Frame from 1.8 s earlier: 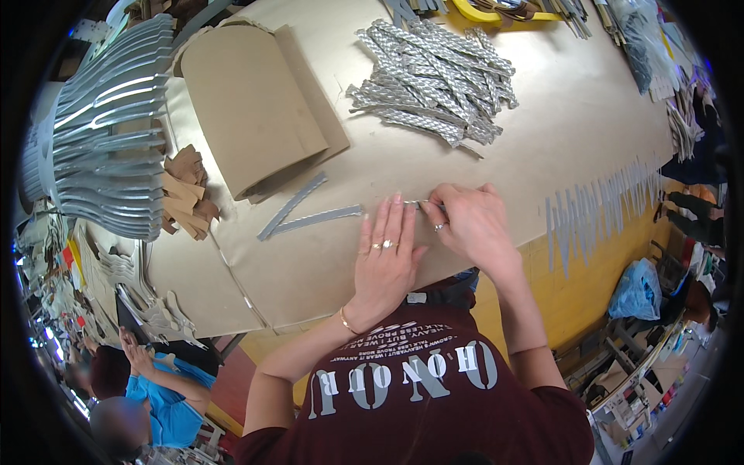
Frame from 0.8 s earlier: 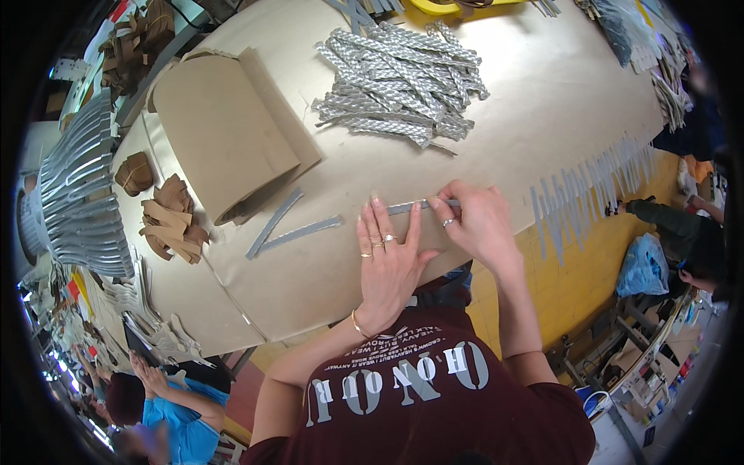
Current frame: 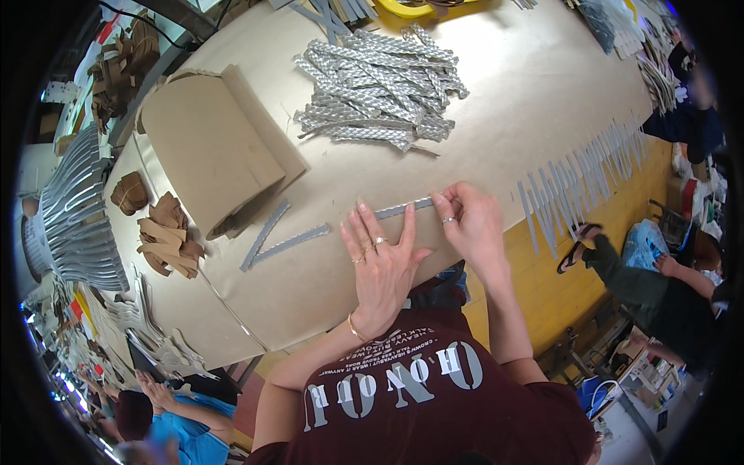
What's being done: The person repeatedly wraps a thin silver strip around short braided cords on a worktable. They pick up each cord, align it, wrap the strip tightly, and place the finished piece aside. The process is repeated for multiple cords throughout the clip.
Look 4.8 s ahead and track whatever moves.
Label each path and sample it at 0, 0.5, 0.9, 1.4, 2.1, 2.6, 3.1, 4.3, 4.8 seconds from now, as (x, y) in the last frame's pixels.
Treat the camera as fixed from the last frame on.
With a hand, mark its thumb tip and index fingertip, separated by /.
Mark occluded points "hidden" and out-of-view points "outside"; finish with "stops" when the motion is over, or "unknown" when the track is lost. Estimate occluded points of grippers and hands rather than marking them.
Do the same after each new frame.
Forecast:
silver braided cord: (398, 208) (395, 207) (398, 206) (394, 206) (415, 211) (273, 235) stops
gray adhesive strip: (398, 212) (395, 211) (398, 210) (394, 210) (415, 211) (273, 234) stops
silver braided cord: hidden hidden hidden hidden hidden (356, 138) (427, 194) (404, 219) (405, 219)
gray adhesive strip: (528, 216) (528, 216) (528, 216) (528, 216) (528, 216) (528, 216) (528, 216) (509, 201) (413, 272)
left hand: (426, 249)/(408, 204) (441, 253)/(418, 202) (441, 251)/(419, 202) (440, 253)/(416, 201) (398, 222)/(393, 208) (286, 260)/(260, 247) (418, 253)/(399, 205) (387, 251)/(376, 218) (378, 261)/(382, 253)
right hand: (435, 197)/(446, 204) (446, 192)/(454, 198) (451, 189)/(457, 194) (443, 193)/(457, 199) (447, 176)/(455, 175) (395, 131)/(406, 127) (495, 194)/(502, 201) (506, 206)/(511, 215) (420, 279)/(428, 270)

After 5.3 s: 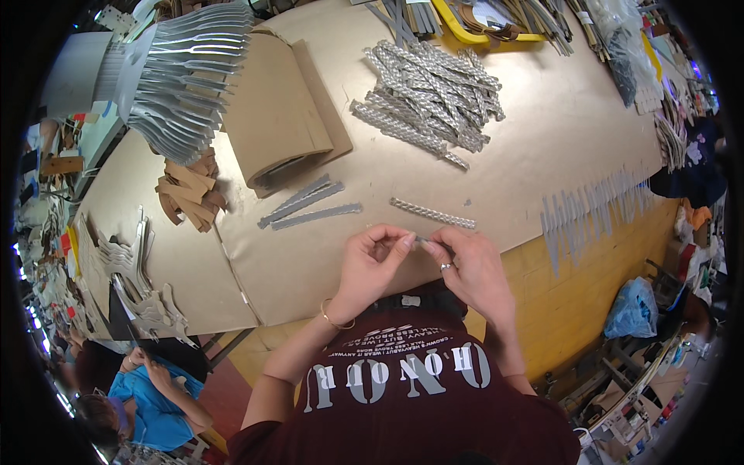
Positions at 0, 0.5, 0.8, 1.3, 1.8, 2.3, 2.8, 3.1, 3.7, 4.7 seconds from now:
silver braided cord: (432, 214) (435, 215) (431, 215) (429, 214) (431, 213) (431, 213) (410, 207) (408, 207) (416, 209) (429, 214)
gray adhesive strip: (423, 243) (525, 242) (530, 250) (531, 256) stops
gray adhesive strip: hidden hidden (538, 230) (540, 227) (429, 254) (415, 224) (407, 208) (405, 207) (413, 210) (434, 218)
left hand: (411, 242)/(411, 233) (409, 247)/(408, 207) (406, 247)/(402, 206) (407, 248)/(404, 207) (413, 252)/(414, 237) (394, 232)/(392, 212) (393, 230)/(392, 207) (392, 231)/(392, 207) (392, 235)/(397, 204) (403, 242)/(408, 206)
right hand: (429, 248)/(437, 240) (523, 235)/(520, 254) (539, 246)/(542, 268) (542, 231)/(544, 244) (440, 260)/(449, 261) (422, 231)/(428, 229) (415, 208)/(423, 212) (413, 207)/(422, 215) (421, 211)/(431, 216) (427, 210)/(436, 218)

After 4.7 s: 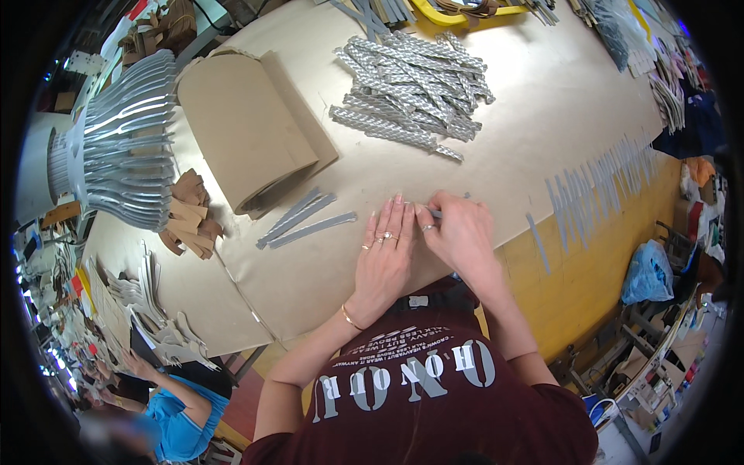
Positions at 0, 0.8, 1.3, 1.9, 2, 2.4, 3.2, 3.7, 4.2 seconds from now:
left hand: (405, 242)/(405, 205) (401, 247)/(424, 211) (404, 244)/(430, 210) (419, 248)/(443, 213) (420, 250)/(447, 214) (428, 246)/(458, 215) (447, 235)/(462, 212) (441, 250)/(461, 223) (442, 252)/(462, 225)
right hand: (425, 207)/(436, 213) (445, 213)/(456, 220) (467, 219)/(474, 224) (472, 219)/(476, 225) (475, 222)/(479, 227) (477, 220)/(481, 223) (486, 219)/(490, 215) (477, 225)/(483, 221) (477, 224)/(485, 221)

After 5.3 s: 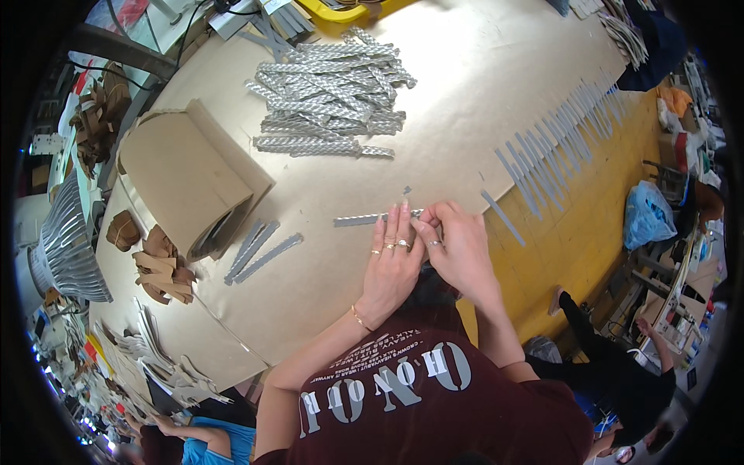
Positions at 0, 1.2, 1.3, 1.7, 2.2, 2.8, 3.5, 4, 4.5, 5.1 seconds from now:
silver braided cord: (378, 216) (378, 213) (381, 212) (378, 223) (324, 229) (255, 237) stops
gray adhesive strip: (378, 220) (378, 216) (380, 216) (378, 223) (324, 229) (255, 237) stops
silver braided cord: hidden hidden hidden hidden hidden (379, 211) (360, 214) (368, 210) (369, 242) (362, 220)
gray adhesive strip: hidden hidden hidden (510, 171) (489, 162) (464, 177) (387, 243) (407, 218) (371, 247) (356, 229)
left hand: (412, 248)/(419, 218) (412, 240)/(415, 208) (409, 237)/(413, 207) (374, 232)/(371, 221) (293, 199)/(291, 180) (377, 225)/(380, 210) (361, 257)/(362, 252) (340, 244)/(337, 226) (353, 259)/(348, 242) (347, 245)/(331, 238)
right hand: (426, 220)/(430, 220) (443, 225)/(428, 203) (449, 229)/(432, 206) (517, 178)/(523, 179) (499, 168)/(503, 163) (464, 186)/(466, 186) (398, 241)/(397, 217) (406, 220)/(407, 215) (377, 242)/(385, 236) (360, 229)/(367, 222)

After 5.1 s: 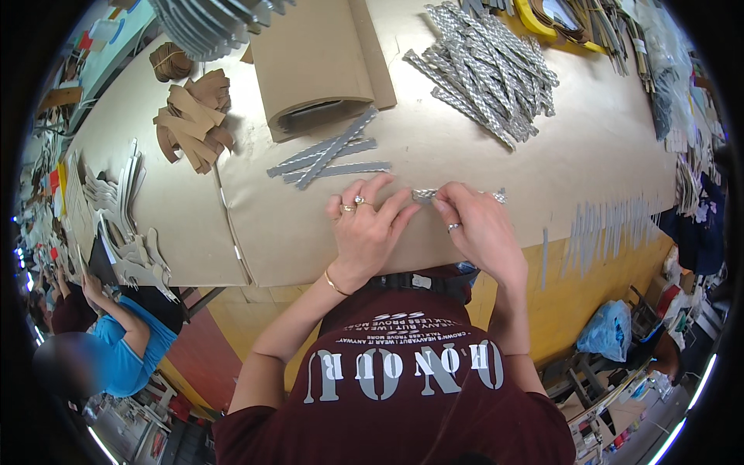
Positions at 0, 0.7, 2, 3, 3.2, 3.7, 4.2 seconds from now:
silver braided cord: (442, 194) (433, 193) (440, 191) (454, 194) (451, 192) (456, 193) (458, 193)
gray adhesive strip: (435, 199) (427, 195) (437, 194) (453, 197) stops
left hand: (410, 209)/(404, 193) (411, 210)/(409, 195) (414, 231)/(422, 197) (428, 232)/(436, 195) (428, 228)/(447, 196) (431, 224)/(454, 194) (435, 225)/(458, 195)
right hand: (441, 201)/(447, 199) (441, 194)/(443, 192) (447, 190)/(456, 193) (469, 198)/(474, 204) (469, 199)/(480, 202) (492, 201)/(497, 203) (488, 200)/(495, 201)

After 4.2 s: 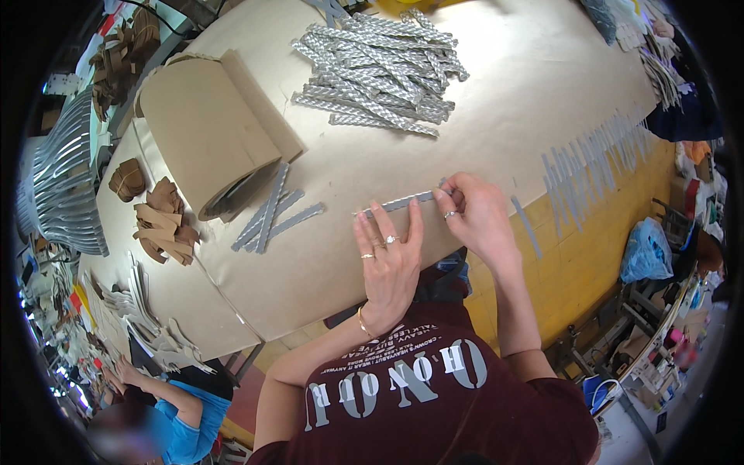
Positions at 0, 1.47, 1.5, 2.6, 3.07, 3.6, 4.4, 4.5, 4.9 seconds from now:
silver braided cord: (402, 200) (398, 202) (399, 202) (261, 211) stops
gray adhesive strip: (402, 203) (398, 204) (399, 204) (261, 209) stops
silver braided cord: hidden hidden hidden hidden (332, 136) (396, 182) (398, 177) stops
gray adhesive strip: hidden hidden hidden (546, 175) (551, 187) (551, 190) (441, 219) (433, 222) (427, 222)
left hand: (398, 236)/(409, 200) (418, 231)/(436, 193) (418, 231)/(434, 193) (370, 157)/(374, 138) (378, 163)/(388, 150) (417, 191)/(423, 174) (395, 222)/(391, 187) (398, 235)/(392, 205) (403, 225)/(398, 211)
right hand: (439, 192)/(448, 190) (459, 214)/(448, 187) (460, 215)/(448, 188) (553, 187)/(556, 199) (553, 192)/(565, 189) (554, 188)/(555, 202) (445, 217)/(454, 217) (436, 224)/(445, 223) (424, 221)/(433, 210)

